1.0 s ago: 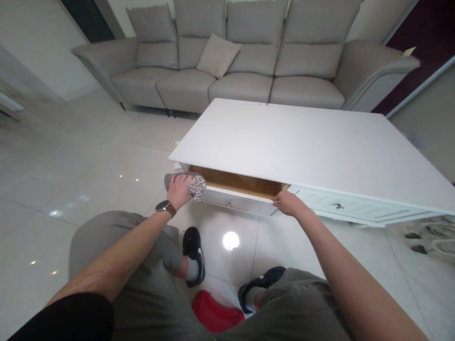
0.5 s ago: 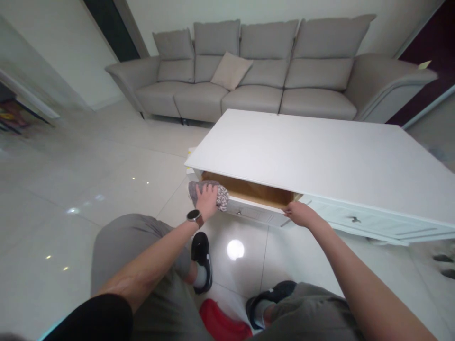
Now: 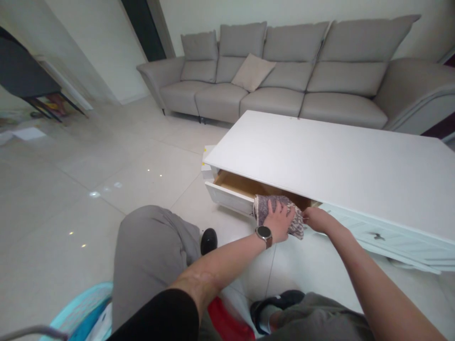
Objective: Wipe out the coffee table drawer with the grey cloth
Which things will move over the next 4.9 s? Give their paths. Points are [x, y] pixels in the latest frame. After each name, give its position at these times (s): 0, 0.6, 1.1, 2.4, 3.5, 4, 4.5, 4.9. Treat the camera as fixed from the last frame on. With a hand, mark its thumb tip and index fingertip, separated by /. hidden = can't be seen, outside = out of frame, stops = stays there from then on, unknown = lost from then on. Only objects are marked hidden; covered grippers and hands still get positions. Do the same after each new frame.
grey patterned cloth: [279, 215] [216, 189] [251, 204] [214, 186] [307, 225] [252, 217] [230, 201] [232, 175]
white-fronted wooden drawer: [249, 197] [256, 201] [259, 198] [258, 200] [257, 197] [257, 197] [260, 199] [262, 202]
left hand: [286, 230]/[292, 208] [221, 198]/[222, 185] [262, 216]/[260, 197] [212, 191]/[210, 179] [308, 225]/[304, 224] [256, 212]/[252, 211] [228, 198]/[223, 197] [229, 176]/[227, 178]
right hand: [303, 220]/[302, 224] [311, 225]/[308, 222] [319, 228]/[314, 224] [318, 225]/[314, 223] [322, 223]/[316, 223] [318, 221]/[314, 220] unknown

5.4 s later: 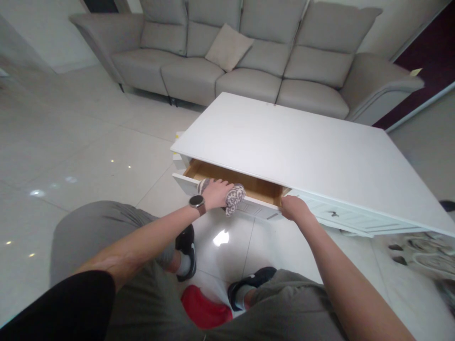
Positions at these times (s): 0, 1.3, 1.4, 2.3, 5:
grey patterned cloth: [226, 195] [192, 185] [192, 184] [257, 209] [248, 209]
white-fronted wooden drawer: [231, 187] [233, 190] [233, 190] [225, 189] [220, 186]
left hand: [230, 204]/[234, 190] [189, 187]/[190, 175] [189, 187]/[191, 176] [256, 215]/[255, 199] [235, 216]/[250, 198]
right hand: [287, 206]/[284, 206] [287, 206]/[281, 207] [287, 206]/[281, 206] [285, 206]/[280, 207] [279, 212]/[275, 194]

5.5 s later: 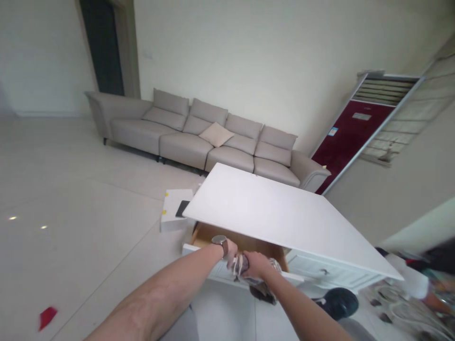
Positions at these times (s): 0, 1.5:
grey patterned cloth: [255, 276] [303, 295]
left hand: [228, 273]/[233, 264] [224, 264]/[228, 261]
right hand: [245, 277]/[244, 259] [293, 274]/[295, 272]

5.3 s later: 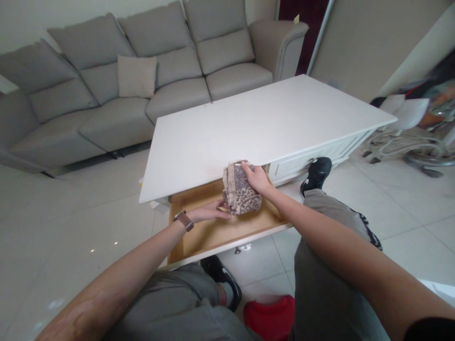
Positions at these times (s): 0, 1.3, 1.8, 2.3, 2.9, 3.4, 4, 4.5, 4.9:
grey patterned cloth: [241, 189] [236, 190] [239, 189] [246, 187] [230, 194] [233, 194] [239, 196] [235, 191] [241, 200]
left hand: [233, 217]/[237, 204] [221, 175]/[220, 171] [216, 176]/[224, 182] [229, 184]/[234, 183] [234, 189]/[232, 180] [232, 186]/[230, 177] [238, 189]/[238, 183] [227, 182]/[226, 184] [237, 188]/[239, 191]
right hand: [242, 161]/[241, 173] [233, 198]/[232, 182] [254, 182]/[242, 179] [255, 178]/[247, 175] [238, 186]/[238, 182] [246, 181]/[245, 188] [243, 189]/[241, 189] [251, 175]/[251, 182] [242, 189]/[236, 188]

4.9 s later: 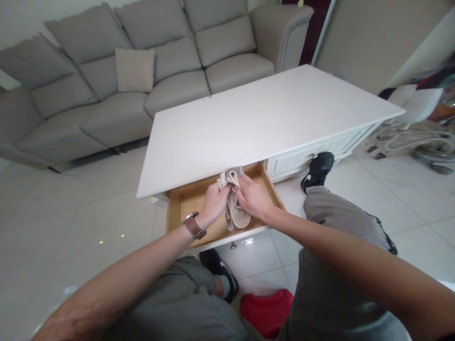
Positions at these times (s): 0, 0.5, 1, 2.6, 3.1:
grey patterned cloth: [235, 197] [236, 193] [227, 190] [255, 134] [257, 140]
white-fronted wooden drawer: [222, 218] [222, 218] [222, 218] [226, 209] [224, 204]
left hand: [232, 185]/[234, 187] [233, 185]/[234, 188] [213, 167]/[217, 168] [223, 248]/[235, 237] [223, 235]/[231, 217]
right hand: [236, 186]/[231, 185] [229, 198]/[221, 187] unknown

